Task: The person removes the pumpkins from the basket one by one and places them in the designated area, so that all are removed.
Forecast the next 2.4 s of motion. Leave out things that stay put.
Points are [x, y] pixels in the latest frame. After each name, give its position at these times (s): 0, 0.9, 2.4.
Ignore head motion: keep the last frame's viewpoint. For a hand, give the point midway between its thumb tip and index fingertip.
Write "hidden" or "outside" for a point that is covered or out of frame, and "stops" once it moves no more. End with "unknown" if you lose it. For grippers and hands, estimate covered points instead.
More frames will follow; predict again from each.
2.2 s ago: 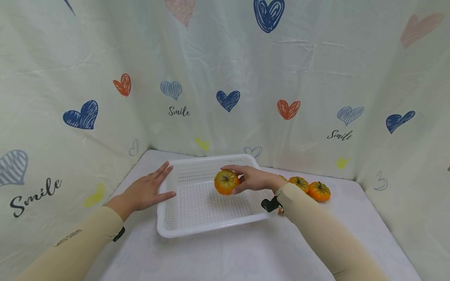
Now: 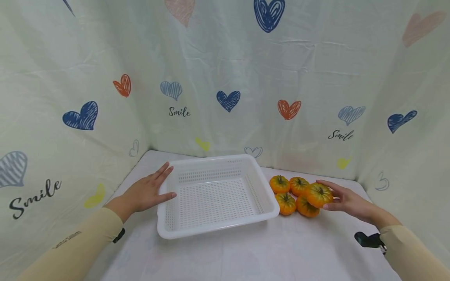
small orange pumpkin: [319, 195] [331, 203] [330, 210]
right hand: [320, 195] [332, 204] [333, 211]

